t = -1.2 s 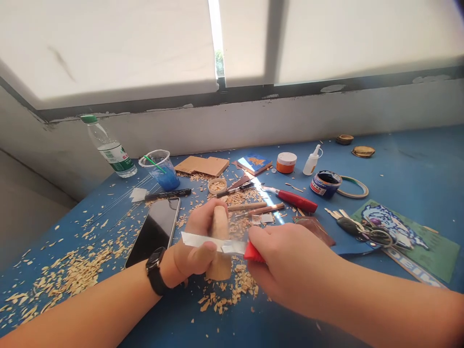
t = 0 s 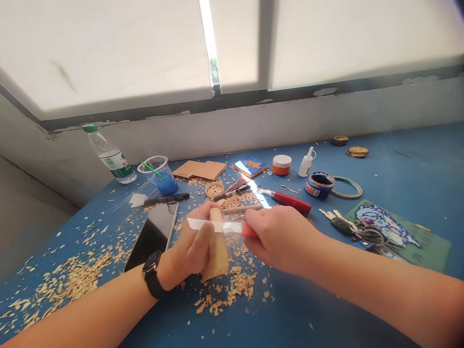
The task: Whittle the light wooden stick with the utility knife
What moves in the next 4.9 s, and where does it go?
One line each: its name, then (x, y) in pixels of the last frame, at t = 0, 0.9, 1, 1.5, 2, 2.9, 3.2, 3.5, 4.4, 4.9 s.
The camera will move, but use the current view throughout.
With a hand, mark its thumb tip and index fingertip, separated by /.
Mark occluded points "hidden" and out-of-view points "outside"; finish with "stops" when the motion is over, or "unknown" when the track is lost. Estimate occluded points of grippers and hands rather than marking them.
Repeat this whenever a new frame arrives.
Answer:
light wooden stick: (217, 247) (224, 279) (225, 279) (230, 281) (212, 280) (208, 271) (203, 273) (203, 270) (215, 277) (218, 277)
red-handled utility knife with long blade: (238, 228) (245, 244) (246, 243) (250, 252) (241, 253) (233, 244) (231, 254) (228, 253) (226, 248) (230, 247)
left hand: (212, 220)/(221, 226) (229, 249)/(226, 244) (228, 246)/(225, 245) (240, 257)/(234, 245) (226, 259)/(223, 243) (214, 250)/(226, 236) (207, 264)/(225, 239) (206, 258)/(227, 237) (238, 269)/(241, 226) (240, 254)/(238, 225)
right hand: (248, 234)/(256, 233) (262, 239)/(270, 243) (261, 236)/(269, 241) (269, 245)/(279, 249) (258, 248)/(267, 253) (247, 251)/(256, 255) (228, 265)/(246, 256) (230, 261)/(245, 255) (226, 262)/(240, 248) (241, 249)/(244, 246)

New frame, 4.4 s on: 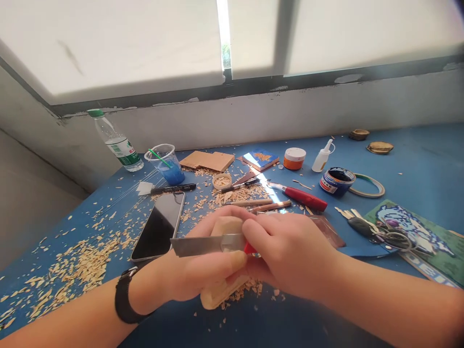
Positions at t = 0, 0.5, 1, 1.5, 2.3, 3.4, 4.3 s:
light wooden stick: (225, 273) (228, 273) (228, 271) (231, 263) (227, 263) (232, 246) (234, 246)
red-handled utility knife with long blade: (236, 243) (239, 241) (238, 243) (239, 252) (240, 256) (247, 257) (251, 253)
left hand: (250, 266)/(252, 220) (252, 250)/(249, 219) (254, 249)/(255, 222) (259, 257)/(261, 224) (257, 263)/(265, 223) (270, 256)/(267, 240) (264, 255)/(266, 251)
right hand: (235, 257)/(250, 243) (251, 244)/(254, 241) (249, 251)/(251, 247) (262, 247)/(259, 246) (250, 266)/(257, 254) (276, 249)/(273, 254) (280, 246)/(281, 254)

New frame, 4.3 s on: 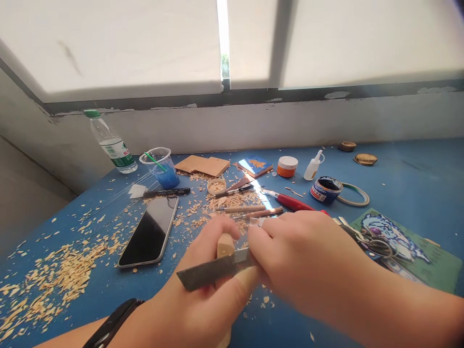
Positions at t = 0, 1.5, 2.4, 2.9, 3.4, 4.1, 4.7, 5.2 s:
light wooden stick: (225, 251) (219, 297) (221, 286) (221, 287) (223, 284) (225, 289) stops
red-handled utility knife with long blade: (242, 259) (246, 260) (249, 249) (247, 247) (249, 247) (251, 235) (247, 252) (249, 235)
left hand: (253, 261)/(256, 257) (236, 270)/(238, 255) (212, 250)/(235, 246) (222, 233)/(232, 256) (217, 230)/(228, 253) (223, 224)/(229, 254) (228, 245)/(231, 254) (219, 224)/(229, 250)
right hand: (270, 252)/(271, 260) (247, 271)/(268, 266) (236, 268)/(267, 263) (253, 251)/(270, 259) (237, 264)/(269, 259) (264, 245)/(272, 252) (276, 273)/(272, 269) (273, 247)/(269, 251)

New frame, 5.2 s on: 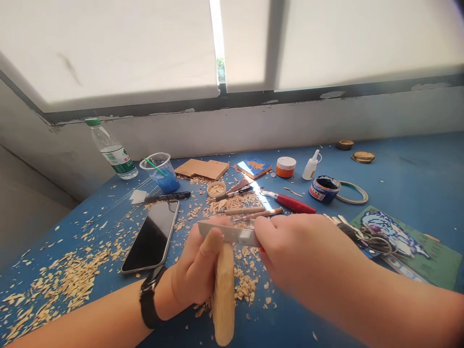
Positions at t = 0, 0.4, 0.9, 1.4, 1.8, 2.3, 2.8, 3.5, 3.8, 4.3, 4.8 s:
light wooden stick: (224, 290) (220, 295) (223, 289) (225, 286) (233, 288) (228, 287) (227, 293) (230, 288) (228, 283) stops
red-handled utility knife with long blade: (249, 237) (245, 271) (245, 252) (246, 250) (253, 264) (250, 249) (252, 272) (251, 280) (251, 268) (250, 282) (244, 279)
left hand: (219, 227)/(231, 252) (219, 283)/(228, 259) (227, 241)/(228, 256) (219, 246)/(229, 256) (239, 259)/(235, 256) (233, 239)/(231, 256) (232, 271)/(230, 260) (234, 282)/(233, 254) (234, 261)/(230, 253) (226, 280)/(230, 250) (232, 276)/(230, 250)
right hand: (274, 248)/(270, 252) (271, 285)/(278, 294) (272, 261)/(271, 264) (273, 256)/(277, 268) (285, 274)/(286, 291) (275, 252)/(276, 262) (285, 291)/(285, 303) (283, 298)/(283, 308) (280, 278)/(280, 296) (277, 295)/(283, 306) (276, 293)/(277, 309)

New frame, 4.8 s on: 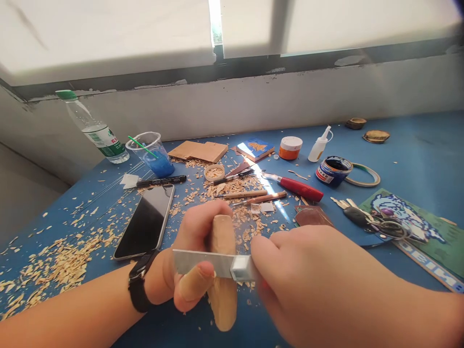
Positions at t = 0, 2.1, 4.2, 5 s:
light wooden stick: (223, 276) (225, 259) (216, 273) (220, 277)
red-handled utility knife with long blade: (244, 268) (244, 237) (242, 270) (241, 271)
left hand: (229, 274)/(227, 238) (211, 270)/(233, 220) (221, 293)/(235, 227) (226, 291)/(237, 231)
right hand: (279, 283)/(281, 301) (254, 245)/(269, 249) (260, 268)/(261, 276) (273, 271)/(275, 286)

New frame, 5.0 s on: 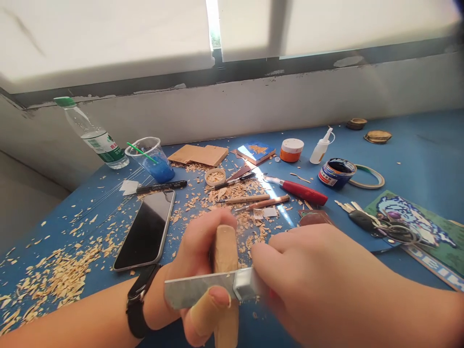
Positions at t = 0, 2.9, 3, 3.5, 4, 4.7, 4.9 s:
light wooden stick: (226, 295) (227, 288) (226, 289) (226, 295) (227, 282) (227, 272) (227, 278)
red-handled utility knife with long blade: (246, 283) (246, 274) (246, 274) (252, 255) (248, 268) (250, 256) (249, 266)
left hand: (234, 312)/(242, 241) (211, 276)/(231, 238) (214, 276)/(233, 240) (229, 253)/(229, 251) (226, 263)/(234, 239) (222, 244)/(231, 238) (225, 265)/(235, 237)
right hand: (281, 282)/(284, 299) (286, 289)/(274, 301) (285, 290)/(274, 302) (254, 268)/(279, 269) (279, 295)/(274, 303) (263, 273)/(272, 279) (268, 282)/(272, 288)

